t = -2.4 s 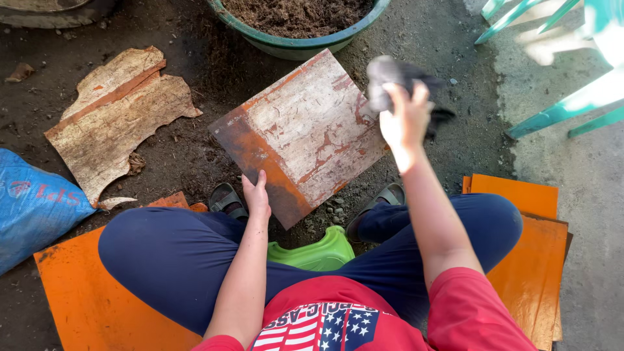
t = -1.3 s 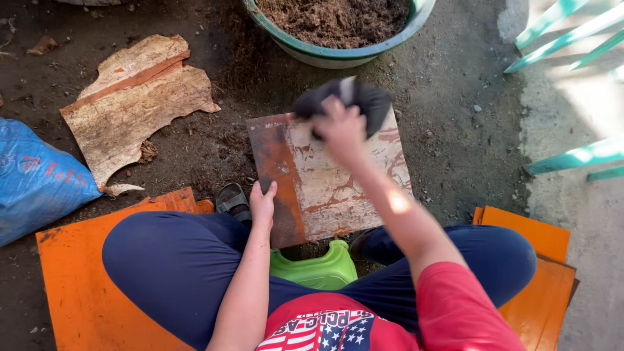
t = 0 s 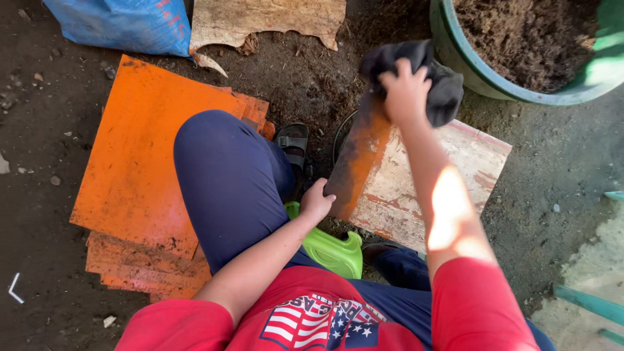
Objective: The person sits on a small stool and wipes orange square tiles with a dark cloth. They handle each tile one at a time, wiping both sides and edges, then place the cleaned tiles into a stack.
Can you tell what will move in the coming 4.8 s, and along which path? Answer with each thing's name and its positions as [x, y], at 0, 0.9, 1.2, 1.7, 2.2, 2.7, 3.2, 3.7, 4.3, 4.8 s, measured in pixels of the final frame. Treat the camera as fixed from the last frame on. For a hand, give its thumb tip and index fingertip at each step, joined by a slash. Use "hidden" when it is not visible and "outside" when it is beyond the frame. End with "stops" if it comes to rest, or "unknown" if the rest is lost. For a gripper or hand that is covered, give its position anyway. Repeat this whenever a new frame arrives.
dark cloth: [414, 78] [501, 74] [417, 102] [422, 107] [481, 119] [387, 175] [467, 177] [496, 214] [400, 152] [509, 174]
worn orange tile with whitish patches: [414, 175] [420, 171] [420, 176] [428, 179] [433, 159] [436, 162] [434, 157] [417, 148] [413, 149] [414, 154]
left hand: [334, 197]/[327, 182] [338, 178]/[334, 174] [315, 170]/[339, 171] [344, 184]/[347, 178] [352, 173]/[355, 171] [313, 150]/[350, 150] [360, 152]/[357, 152] [342, 148]/[345, 152] [337, 144]/[337, 136] [340, 146]/[335, 140]
right hand: [392, 87]/[380, 75] [485, 90]/[483, 57] [396, 133]/[388, 93] [399, 135]/[389, 103] [467, 126]/[479, 96] [374, 217]/[357, 197] [452, 174]/[464, 170] [472, 224]/[492, 205] [350, 167]/[356, 134] [524, 166]/[538, 153]

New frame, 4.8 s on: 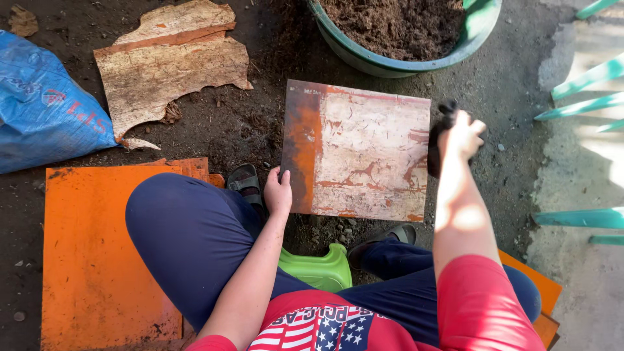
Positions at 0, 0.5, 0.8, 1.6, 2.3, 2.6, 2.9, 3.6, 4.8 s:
dark cloth: [442, 137] [399, 122] [330, 137] [344, 123] [427, 207] [412, 185] [407, 196] [499, 180] [463, 94]
worn orange tile with whitish patches: [356, 151] [352, 150] [357, 151] [372, 172] [364, 166] [373, 135] [395, 132] [448, 110] [413, 150]
left hand: [287, 171]/[282, 168] [292, 170]/[284, 167] [297, 173]/[282, 163] [307, 177]/[301, 170] [292, 163]/[289, 157] [292, 144]/[291, 139] [316, 130]/[314, 127] [286, 111]/[287, 111] [318, 73]/[324, 67]
right hand: [450, 125]/[456, 110] [383, 132]/[398, 107] [306, 171]/[300, 155] [321, 145]/[314, 126] [446, 181]/[447, 177] [422, 176]/[433, 166] [430, 184]/[446, 170] [537, 163]/[557, 141] [386, 100]/[399, 72]

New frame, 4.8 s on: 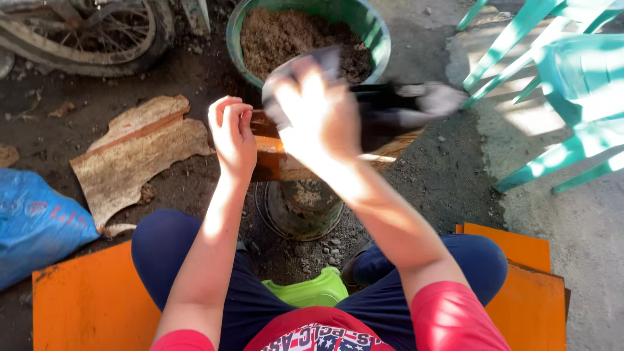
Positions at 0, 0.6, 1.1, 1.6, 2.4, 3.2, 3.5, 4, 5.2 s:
dark cloth: [361, 102] [454, 130] [366, 197] [364, 189] [323, 211] [318, 169] stops
worn orange tile with whitish patches: [336, 151] [328, 133] [324, 141] [332, 127] [294, 133] [578, 326] [528, 326] [509, 306] [509, 306]
smooth orange tile: [93, 307] [93, 307] [93, 307] [93, 307] [93, 307] [93, 307] [93, 307] [93, 307] [100, 335]
left hand: [244, 117]/[246, 110] [250, 112]/[252, 109] [245, 122]/[247, 119] [271, 106]/[270, 100] [230, 164]/[229, 173] [171, 163]/[158, 143] [176, 167]/[161, 146] unknown
right hand: [283, 114]/[283, 93] [475, 97]/[474, 92] [382, 170]/[381, 161] [382, 172]/[383, 158] [397, 178]/[381, 167] outside/[580, 350] outside [559, 243]/[571, 236] [359, 174]/[352, 167]

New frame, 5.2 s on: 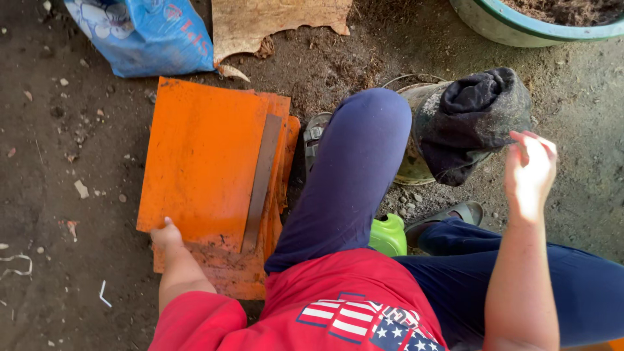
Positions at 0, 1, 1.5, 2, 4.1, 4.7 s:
dark cloth: [473, 122] [469, 120] [511, 115] outside [549, 81] [574, 197]
smooth orange tile: [205, 161] [184, 170] [136, 98] outside [449, 123] [460, 120]
left hand: [167, 212]/[152, 224] [119, 192]/[120, 195] [87, 115]/[86, 121] outside [360, 93]/[356, 100] [359, 89]/[354, 100]
right hand: [517, 151]/[515, 138] [452, 133]/[500, 93] [526, 122]/[543, 107] outside [545, 94]/[554, 88] [570, 193]/[589, 183]

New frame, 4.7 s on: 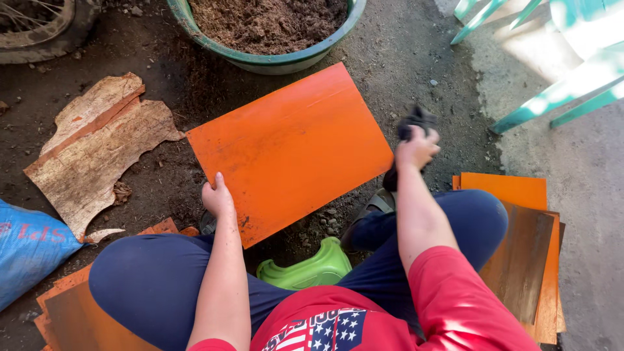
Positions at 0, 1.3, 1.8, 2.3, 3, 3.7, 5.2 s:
dark cloth: [411, 138] [302, 99] [361, 72] [317, 93] [248, 150] [253, 156] [294, 173]
smooth orange tile: [291, 151] [295, 155] [293, 159] [302, 153] [311, 147] stops
left hand: [217, 172]/[221, 182] [218, 173]/[220, 177] [218, 175]/[220, 181] [201, 177]/[210, 177] [247, 212]/[245, 207] [233, 193]/[236, 190] [223, 174]/[235, 179]
right hand: [408, 138]/[411, 125] [311, 120]/[299, 110] [350, 77]/[352, 77] [336, 117]/[321, 100] [246, 174]/[222, 173] [247, 189]/[222, 181] [289, 199]/[270, 191]

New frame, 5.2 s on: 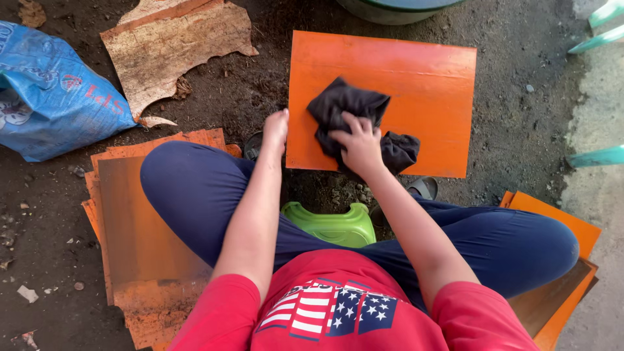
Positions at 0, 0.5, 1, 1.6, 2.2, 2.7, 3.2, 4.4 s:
dark cloth: [359, 127] [325, 145] [468, 125] [447, 129] [397, 69] [298, 101] [444, 84] [305, 86]
smooth orange tile: [380, 105] [380, 105] [374, 106] [347, 99] [366, 108] [371, 111] [369, 112] [374, 111]
left hand: [287, 103]/[296, 113] [290, 96]/[290, 97] [286, 92]/[284, 94] [270, 101]/[273, 103] [278, 102]/[285, 104] [278, 110]/[282, 111] [278, 110]/[281, 110] [285, 111]/[285, 111]
right hand: [343, 150]/[329, 135] [308, 176]/[294, 165] [455, 121]/[460, 112] [418, 146]/[420, 125] [434, 84]/[446, 60] [289, 115]/[294, 96] [434, 82]/[441, 72] [305, 99]/[296, 82]

